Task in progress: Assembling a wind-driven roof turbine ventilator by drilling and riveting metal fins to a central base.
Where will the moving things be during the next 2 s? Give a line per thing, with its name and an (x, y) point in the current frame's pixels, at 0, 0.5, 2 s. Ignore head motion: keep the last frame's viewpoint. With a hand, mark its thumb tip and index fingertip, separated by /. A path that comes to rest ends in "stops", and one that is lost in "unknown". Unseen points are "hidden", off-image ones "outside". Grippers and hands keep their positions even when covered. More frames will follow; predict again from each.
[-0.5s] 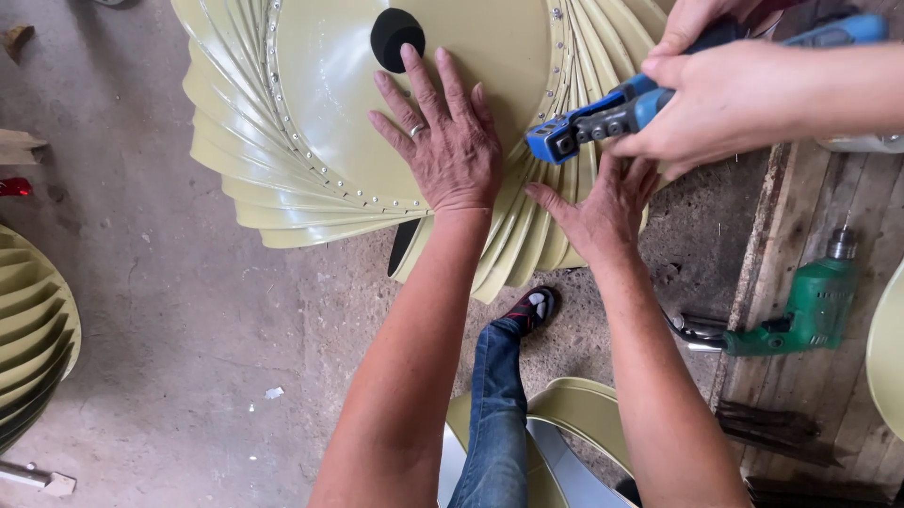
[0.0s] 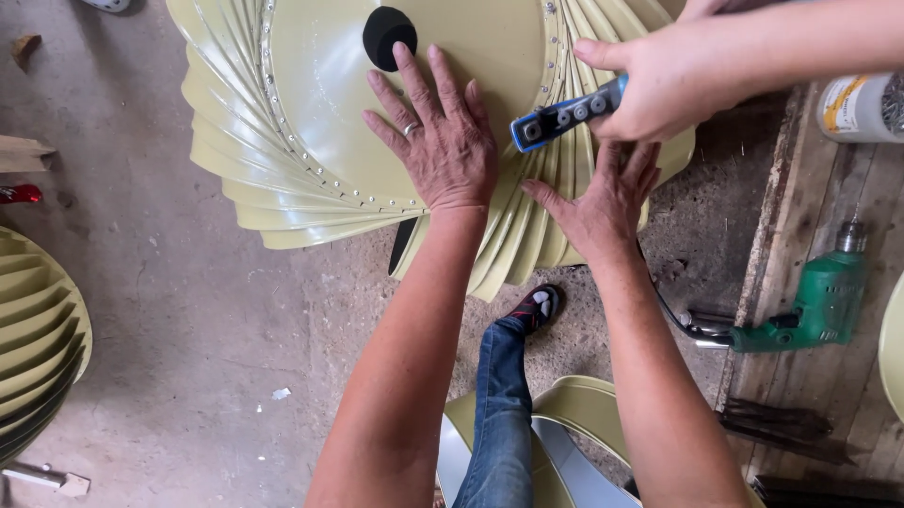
left hand: (469, 86)/(430, 48) (463, 91)/(425, 52) (489, 236)/(487, 227)
right hand: (527, 184)/(610, 117) (562, 204)/(644, 147) unknown

